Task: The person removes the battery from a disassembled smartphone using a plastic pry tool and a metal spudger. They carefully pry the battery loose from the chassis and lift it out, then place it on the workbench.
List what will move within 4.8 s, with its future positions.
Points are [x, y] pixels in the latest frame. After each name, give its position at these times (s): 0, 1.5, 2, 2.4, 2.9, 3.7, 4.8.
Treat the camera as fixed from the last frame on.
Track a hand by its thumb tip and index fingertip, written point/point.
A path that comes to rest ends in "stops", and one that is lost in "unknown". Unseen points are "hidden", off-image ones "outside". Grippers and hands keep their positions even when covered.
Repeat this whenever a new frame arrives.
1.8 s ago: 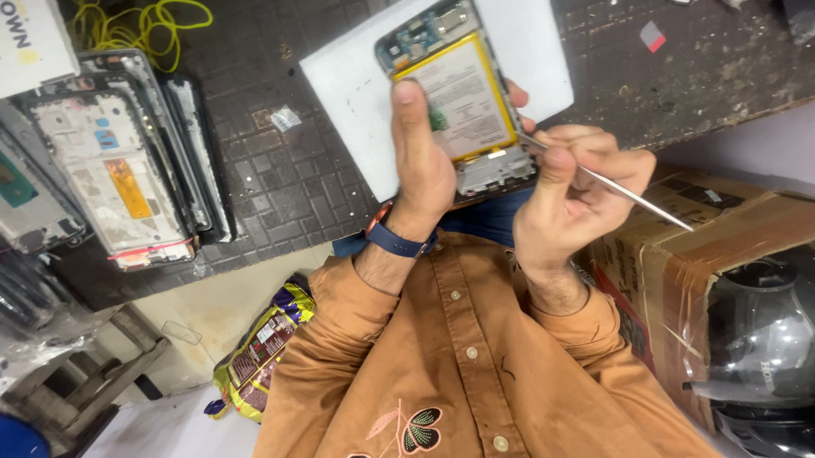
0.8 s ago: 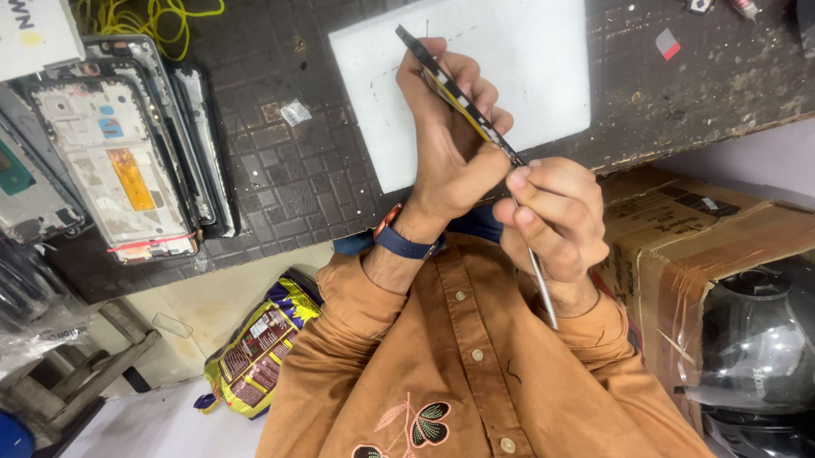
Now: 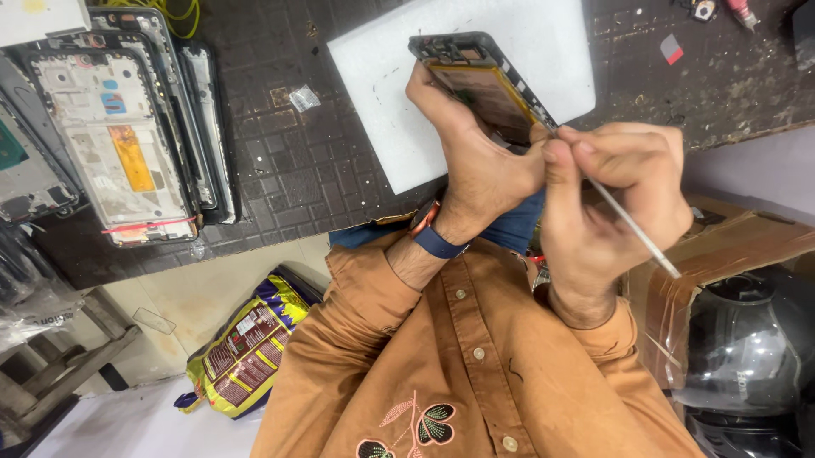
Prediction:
smartphone chassis with orange flex cables: [490, 87] [474, 96] [474, 90] [474, 85] [473, 82] [462, 92] [457, 82]
yellow-edged phone battery: [481, 99] [466, 106] [465, 99] [461, 93] [463, 91] [452, 98] [450, 96]
metal tweezers: [614, 204] [665, 116] [652, 137] [646, 131] [632, 152] [598, 212] [565, 134]
left hand: [556, 130]/[450, 61] [538, 130]/[450, 73] [519, 128]/[447, 62] [490, 95]/[458, 60] [497, 119]/[459, 49] [511, 126]/[451, 54] [517, 110]/[457, 57]
right hand: [546, 136]/[575, 167] [544, 114]/[578, 117] [539, 120]/[577, 122] [538, 113]/[576, 111] [529, 124]/[559, 126] [511, 149]/[553, 162] [484, 111]/[505, 110]

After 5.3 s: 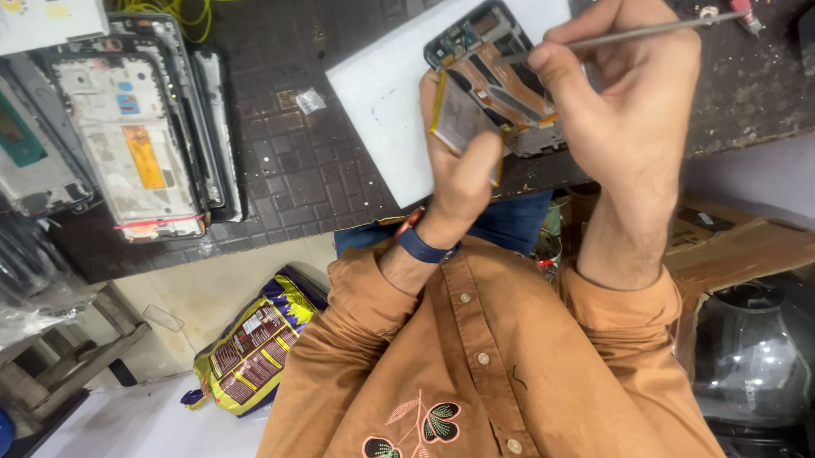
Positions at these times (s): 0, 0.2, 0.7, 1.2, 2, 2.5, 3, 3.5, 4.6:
smartphone chassis with orange flex cables: [499, 79] [512, 80] [535, 79] [542, 78] [607, 76] [618, 96] [629, 110] [645, 103] [482, 80]
yellow-edged phone battery: [465, 125] [465, 122] [464, 118] [473, 116] [439, 126] [441, 189] [434, 208] [445, 213] [414, 244]
metal tweezers: [624, 36] [629, 31] [636, 8] [593, 39] [701, 21] [728, 74] [739, 121] [749, 128] [552, 46]
left hand: [490, 138]/[475, 75] [467, 141]/[468, 67] [448, 126]/[469, 84] [452, 101]/[477, 56] [396, 125]/[423, 123] [348, 204]/[392, 172] [366, 251]/[380, 200] [402, 275]/[395, 210] [380, 307]/[350, 245]
right hand: [534, 47]/[557, 37] [548, 37]/[571, 30] [604, 3]/outside [572, 58]/[586, 64] [660, 52]/[620, 58] [669, 102]/[638, 70] [678, 132]/[650, 100] [684, 132]/[657, 115] [530, 79]/[555, 59]

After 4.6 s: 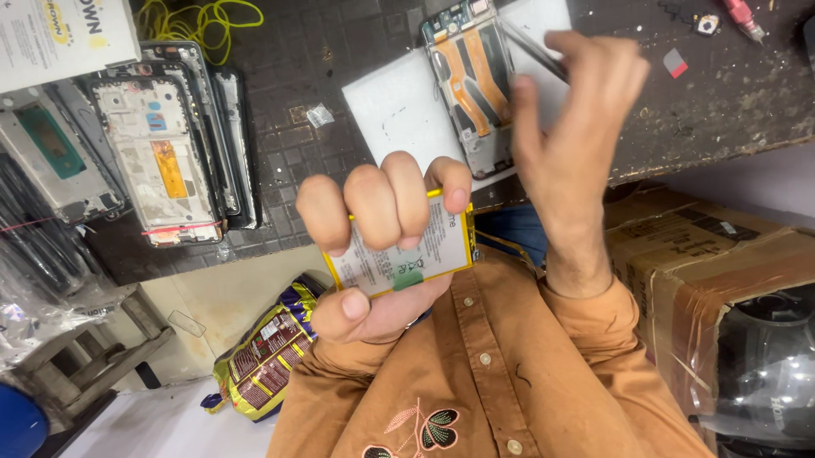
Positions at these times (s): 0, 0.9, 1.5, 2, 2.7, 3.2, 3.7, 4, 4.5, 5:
yellow-edged phone battery: [399, 246] [413, 220] [411, 221] [411, 216] [438, 207] [518, 183] [492, 168] [499, 170] [518, 254] [509, 232]
metal tweezers: [541, 55] [502, 307] [504, 292] [484, 299] [496, 299] [564, 260] [577, 262] [663, 233] [606, 318] [584, 276]
left hand: [363, 304]/[342, 248] [393, 270]/[363, 228] [387, 267]/[359, 223] [390, 257]/[364, 221] [420, 259]/[391, 194] [502, 197]/[466, 183] [470, 177]/[442, 152] [480, 179]/[448, 152] [422, 267]/[502, 219] [517, 217]/[522, 191]
right hand: [522, 87]/[544, 67] [486, 247]/[511, 248] [486, 224]/[509, 217] [503, 264]/[486, 239] [501, 231]/[514, 237] [583, 176]/[605, 183] [567, 187]/[590, 173] [576, 159]/[587, 153] [550, 240]/[580, 260] [545, 209]/[575, 209]

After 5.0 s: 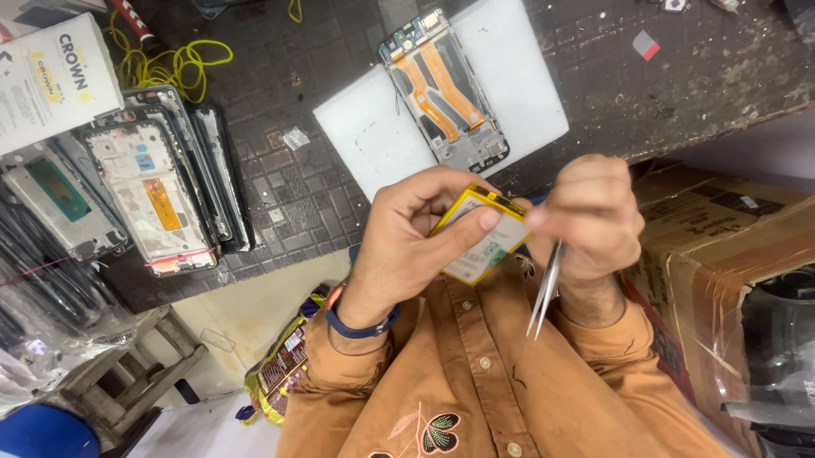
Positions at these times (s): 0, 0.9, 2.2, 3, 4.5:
yellow-edged phone battery: [479, 234] [488, 244] [491, 257] [491, 246] [665, 38]
metal tweezers: [551, 274] [557, 207] [554, 222] [547, 226] hidden
left hand: [485, 218]/[488, 192] [480, 207]/[483, 192] [486, 226]/[483, 224] [466, 206]/[486, 193] [376, 168]/[371, 166]
right hand: [509, 209]/[534, 207] [512, 225]/[508, 220] [507, 245]/[511, 240] [514, 232]/[521, 224] [549, 112]/[565, 111]

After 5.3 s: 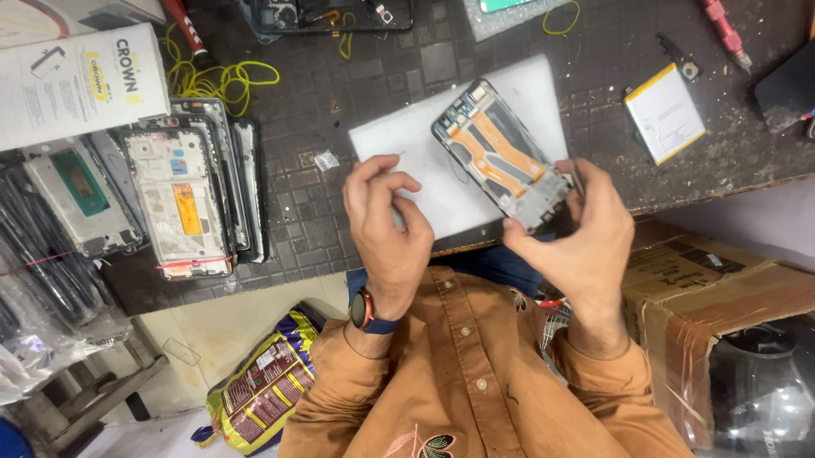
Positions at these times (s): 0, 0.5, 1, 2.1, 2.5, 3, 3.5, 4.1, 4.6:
smartphone chassis with orange flex cables: [502, 156] [495, 185] [483, 178] [463, 177] [456, 171] [460, 177] [477, 188] [476, 192] [484, 195]
metal tweezers: [577, 182] [610, 192] [651, 204] [561, 197] [591, 195] [533, 218] [545, 192] [569, 201] [558, 200]
left hand: [393, 200]/[406, 188] [436, 209]/[434, 172] [465, 199]/[443, 210] [462, 192]/[467, 156] [458, 187]/[463, 159] [463, 195]/[466, 165] [474, 209]/[479, 178] [476, 214]/[480, 179] [480, 213]/[484, 159]
right hand: [513, 217]/[568, 160] [527, 211]/[549, 155] [579, 219]/[624, 191] [526, 209]/[531, 206] [536, 189]/[551, 178] [503, 233]/[505, 234] [507, 215]/[512, 208] [527, 198]/[531, 196] [513, 188]/[518, 172]

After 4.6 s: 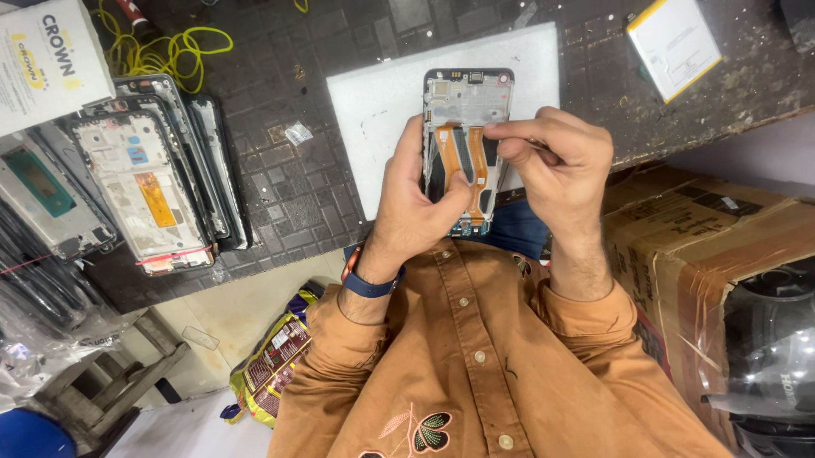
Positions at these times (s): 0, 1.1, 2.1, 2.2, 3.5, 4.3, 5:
smartphone chassis with orange flex cables: [465, 153] [476, 153] [453, 138] stops
metal tweezers: [545, 151] [546, 140] [609, 201] [601, 203] [581, 210] [555, 225] [531, 211]
left hand: [460, 174]/[459, 112] [494, 182]/[467, 117] [495, 165]/[457, 112] [493, 164]/[457, 112] [490, 156]/[457, 115] stops
right hand: [493, 143]/[499, 123] [499, 133]/[503, 111] [584, 201]/[593, 192] [589, 202]/[596, 191] [552, 200]/[585, 193] [522, 197]/[559, 205] [507, 186]/[541, 196]

